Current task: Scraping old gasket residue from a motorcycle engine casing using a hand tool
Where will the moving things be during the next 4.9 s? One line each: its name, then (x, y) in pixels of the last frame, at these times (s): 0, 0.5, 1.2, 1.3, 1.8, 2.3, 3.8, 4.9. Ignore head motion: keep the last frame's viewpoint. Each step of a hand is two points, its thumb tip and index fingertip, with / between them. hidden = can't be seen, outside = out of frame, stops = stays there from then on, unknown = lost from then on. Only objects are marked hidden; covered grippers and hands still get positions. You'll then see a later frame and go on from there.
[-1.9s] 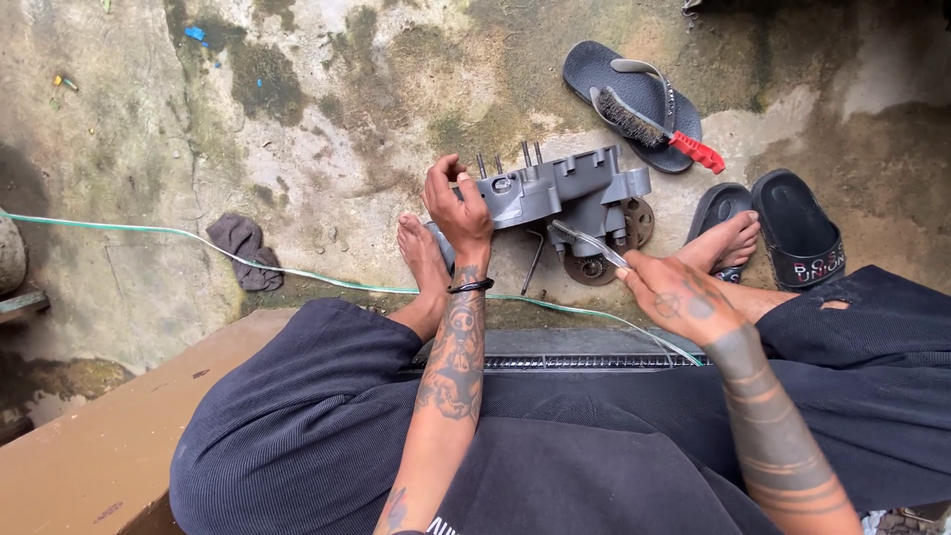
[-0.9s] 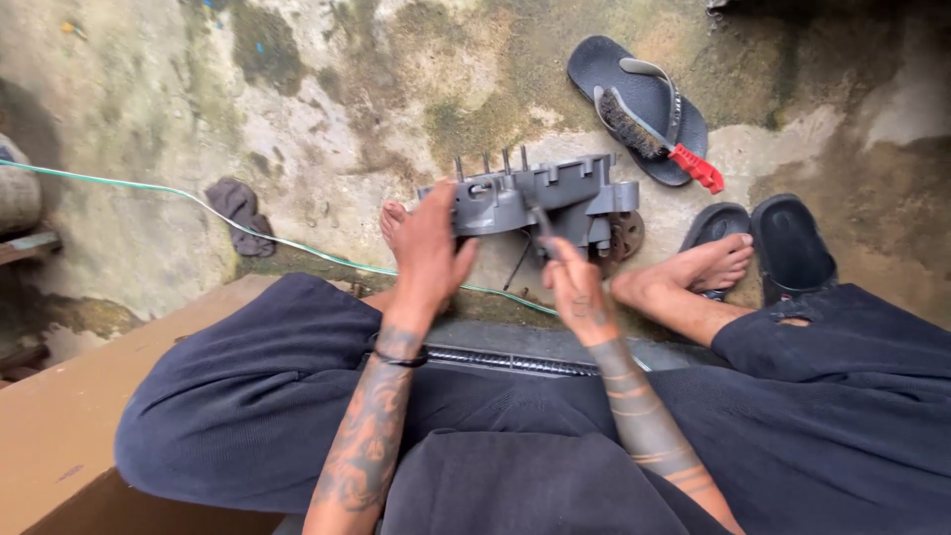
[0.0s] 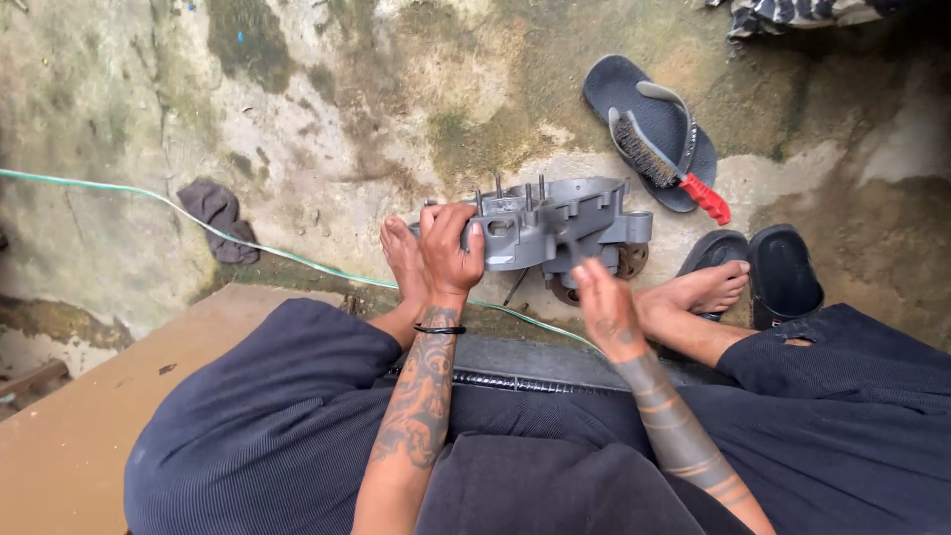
small metal hand brush: (563, 238) (543, 208) (547, 208) (554, 224) (566, 232) (590, 220) (628, 216) (610, 208)
right hand: (585, 264)/(575, 281) (553, 249)/(554, 264) (556, 248)/(559, 258) (562, 267)/(563, 277) (581, 276)/(577, 286) (590, 261)/(584, 271) (625, 245)/(607, 250) (613, 236)/(597, 244)

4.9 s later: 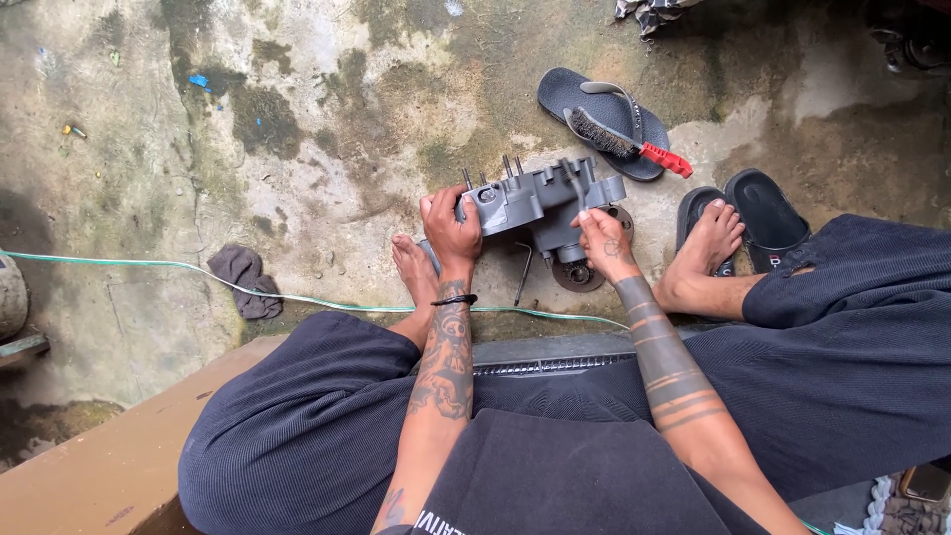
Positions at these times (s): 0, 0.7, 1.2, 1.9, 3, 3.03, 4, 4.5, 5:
small metal hand brush: (576, 189) (575, 186) (613, 191) (575, 195) (558, 202) (552, 206) (548, 196) (536, 193) (532, 192)
right hand: (585, 212)/(575, 223) (582, 210)/(573, 222) (614, 217)/(598, 229) (582, 224)/(573, 244) (571, 230)/(566, 252) (567, 231)/(563, 254) (560, 218)/(556, 239) (553, 220)/(549, 244) (549, 223)/(545, 246)

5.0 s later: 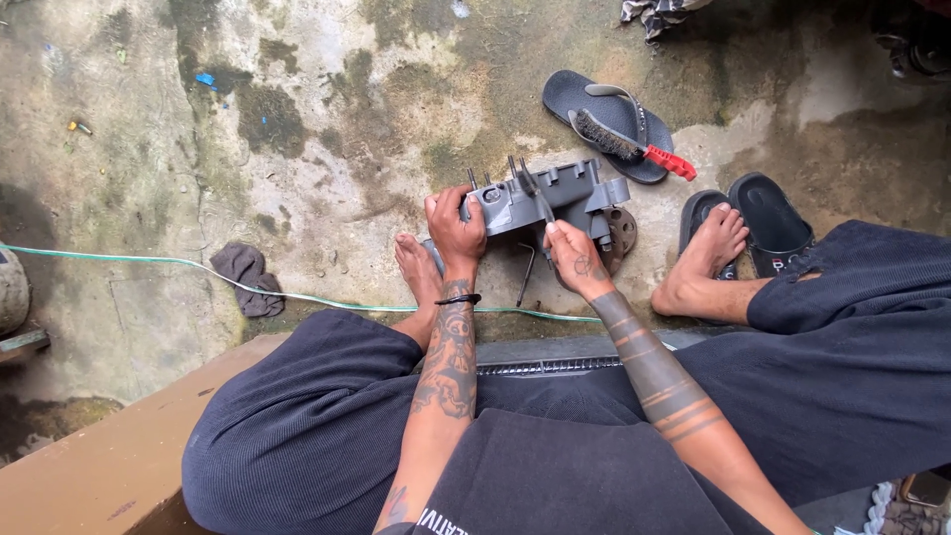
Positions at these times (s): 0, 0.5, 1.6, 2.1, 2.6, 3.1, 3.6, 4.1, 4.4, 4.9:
small metal hand brush: (538, 196) (543, 193) (545, 193) (545, 195) (552, 195) (557, 190) (553, 191) (558, 191) (561, 198) (558, 201)

